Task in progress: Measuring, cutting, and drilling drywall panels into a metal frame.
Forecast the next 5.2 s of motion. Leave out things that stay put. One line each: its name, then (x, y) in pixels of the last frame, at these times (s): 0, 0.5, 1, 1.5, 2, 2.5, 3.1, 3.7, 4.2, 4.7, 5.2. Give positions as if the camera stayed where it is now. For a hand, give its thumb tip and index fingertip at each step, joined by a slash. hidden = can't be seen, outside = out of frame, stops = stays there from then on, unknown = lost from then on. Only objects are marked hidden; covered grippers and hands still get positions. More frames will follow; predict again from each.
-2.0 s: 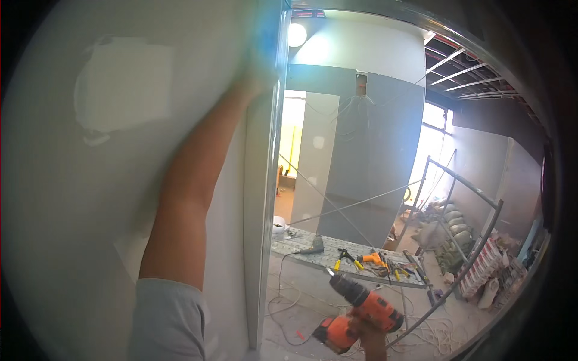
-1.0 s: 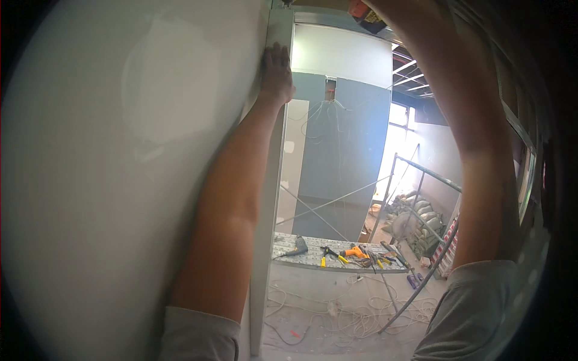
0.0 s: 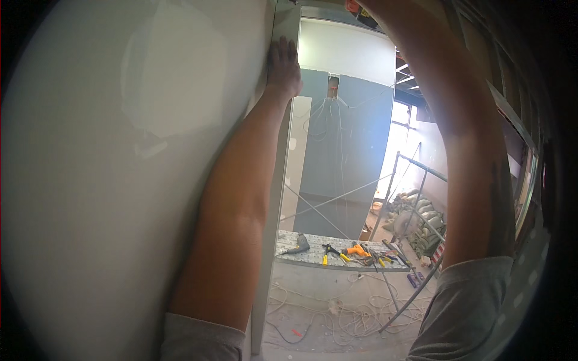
orange and black cordless drill: (359, 11) (360, 12) (367, 14) (372, 17) (374, 21) (378, 23) (376, 316) (374, 316) (364, 338) outside outside
left hand: (293, 74)/(292, 45) (295, 71)/(291, 43) (293, 71)/(292, 42) (295, 67)/(295, 43) (301, 71)/(299, 45) (307, 79)/(287, 41) (282, 53)/(266, 21) (275, 53)/(259, 24) (255, 339)/(247, 336) outside outside
right hand: outside outside outside outside outside outside (377, 316)/(373, 312) (373, 321)/(369, 315) (368, 345)/(364, 339) outside/(343, 359) outside

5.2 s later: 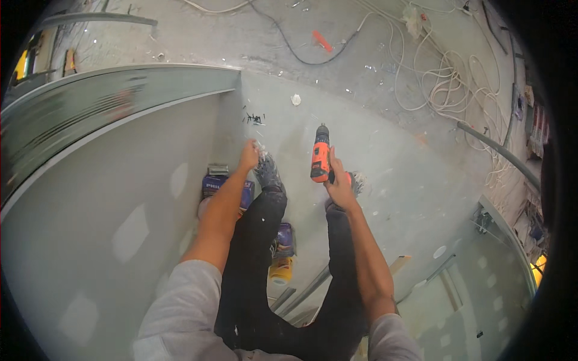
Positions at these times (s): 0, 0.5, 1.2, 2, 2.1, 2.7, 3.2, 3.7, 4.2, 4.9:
orange and black cordless drill: (321, 159) (327, 183) (325, 190) (319, 186) (313, 185) (310, 185) (312, 189) (399, 180) hidden hidden
bunch of small black screws: (254, 118) (254, 118) (254, 118) (254, 118) (254, 118) (254, 119) (247, 136) hidden hidden (313, 220)
left hand: (256, 148)/(255, 141) (249, 129)/(248, 126) (271, 134)/(274, 129) (248, 131)/(247, 127) (245, 127)/(241, 126) (257, 120)/(251, 118) (247, 129)/(248, 132) (251, 174)/(259, 165) (285, 179)/(299, 176) (311, 199)/(321, 193)
right hand: (326, 182)/(334, 147) (329, 204)/(339, 169) (327, 210)/(335, 178) (324, 207)/(328, 174) (318, 206)/(323, 173) (315, 206)/(319, 172) (317, 208)/(321, 177) (393, 230)/(429, 163) unknown

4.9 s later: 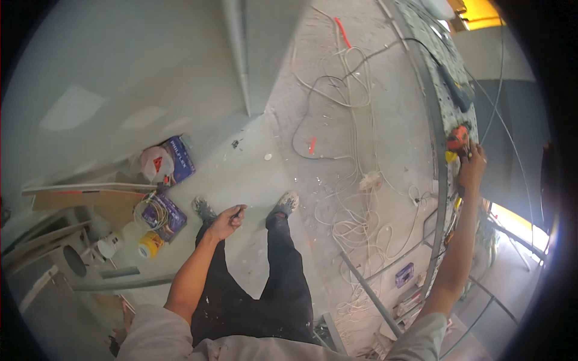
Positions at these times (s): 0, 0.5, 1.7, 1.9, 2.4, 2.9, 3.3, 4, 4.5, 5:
orange and black cordless drill: (459, 141) (459, 144) (459, 144) (459, 144) (459, 144) (459, 144) (459, 144) (459, 144) (459, 144) (436, 141)
bunch of small black screws: (237, 214) hidden (225, 181) (231, 175) (219, 181) (194, 192) (165, 246) (120, 287) (198, 220) (222, 176)
left hand: (238, 206)/(245, 208) (231, 193)/(238, 198) (220, 174)/(227, 174) (224, 168)/(235, 165) (215, 175)/(221, 175) (197, 186)/(198, 185) (161, 236)/(169, 237) (118, 279)/(130, 279) (203, 209)/(217, 203) (231, 141)/(247, 140)
right hand: (461, 157)/(465, 135) (267, 171)/(268, 158) (241, 146)/(241, 145) (229, 176)/(227, 172) (242, 151)/(246, 150) (227, 172)/(226, 170) (170, 250)/(172, 244) (128, 310)/(127, 296) (339, 176)/(356, 146) (427, 142)/(436, 130)

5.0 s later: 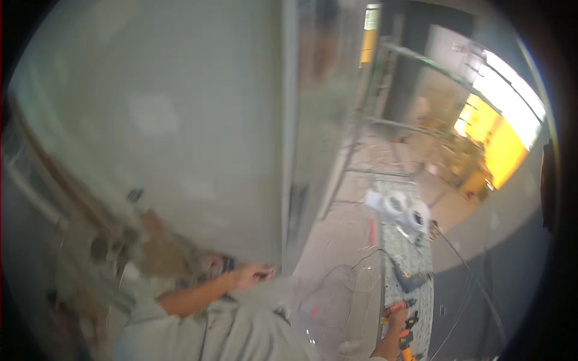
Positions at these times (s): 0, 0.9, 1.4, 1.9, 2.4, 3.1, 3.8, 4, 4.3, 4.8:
orange and black cordless drill: (397, 312) (380, 304) (269, 304) (211, 294) (183, 301) (191, 268) (227, 211) (232, 206) (234, 204) (242, 208)
bunch of small black screws: (263, 274) (230, 291) (242, 255) (232, 255) (227, 265) (233, 252) hidden hidden hidden hidden
left hand: (270, 268)/(273, 270) (240, 283)/(241, 288) (250, 251)/(253, 254) (242, 251)/(243, 256) (239, 259)/(239, 264) (246, 250)/(245, 255) (304, 205)/(303, 211) (306, 203)/(305, 209) (306, 204)/(306, 212) (310, 222)/(313, 226)
right hand: (391, 314)/(402, 306) (376, 312)/(378, 302) (257, 312)/(264, 305) (208, 295)/(217, 290) (184, 302)/(193, 294) (191, 273)/(211, 277) (230, 209)/(253, 225) (234, 204)/(257, 219) (238, 204)/(259, 219) (245, 209)/(265, 223)

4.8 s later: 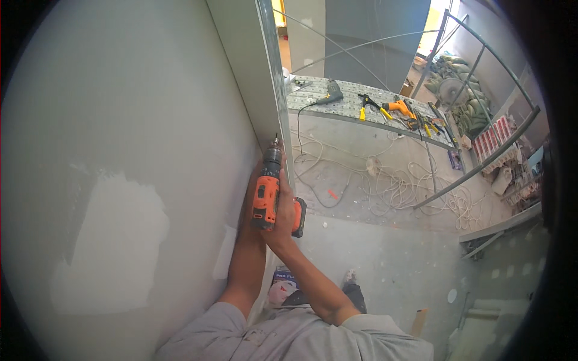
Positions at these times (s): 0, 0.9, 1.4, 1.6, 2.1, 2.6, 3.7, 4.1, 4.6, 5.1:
orange and black cordless drill: (266, 194) (264, 192) (263, 187) (269, 189) (339, 256) (355, 275) (351, 277) (369, 275) (385, 276) (346, 271)
bunch of small black screws: hidden hidden hidden hidden (294, 237) hidden (297, 258) (316, 264) hidden hidden
left hand: (270, 156)/(273, 155) (271, 184)/(275, 183) (272, 182)/(276, 180) (276, 185)/(280, 184) (297, 230)/(303, 228) (309, 261)/(317, 258) (300, 244)/(305, 247) (316, 250)/(322, 254) (333, 264)/(338, 266) (294, 245)/(300, 248)
right hand: (259, 204)/(284, 173) (254, 204)/(282, 170) (257, 200)/(284, 165) (265, 203)/(291, 170) (335, 265)/(347, 237) (350, 281)/(359, 255) (346, 289)/(350, 259) (365, 287)/(363, 260) (385, 287)/(377, 263) (343, 286)/(339, 259)

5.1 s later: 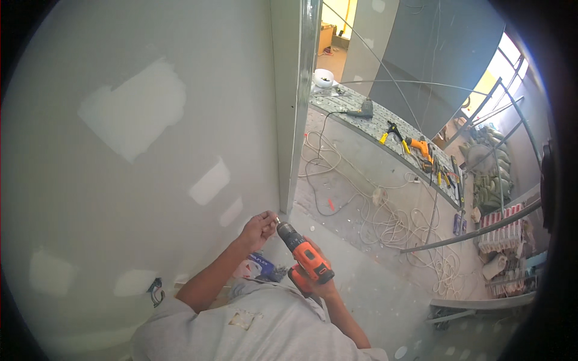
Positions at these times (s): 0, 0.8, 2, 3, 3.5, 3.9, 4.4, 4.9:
orange and black cordless drill: (306, 255) (258, 154) (272, 158) (316, 238) (316, 232) (311, 233) (278, 207) (255, 152)
bunch of small black screws: hidden hidden hidden (268, 202) (267, 190) (264, 190) hidden hidden
left hand: (272, 213)/(276, 219) (283, 141)/(285, 146) (265, 182)/(270, 189) (279, 189)/(282, 193) (277, 181)/(281, 185) (276, 186)/(278, 190) (283, 159)/(291, 162) (283, 120)/(294, 121)
right hand: (297, 267)/(304, 240) (253, 162)/(279, 137) (263, 168)/(289, 146) (302, 248)/(317, 222) (298, 246)/(315, 214) (296, 246)/(312, 214) (269, 214)/(291, 188) (250, 162)/(279, 132)

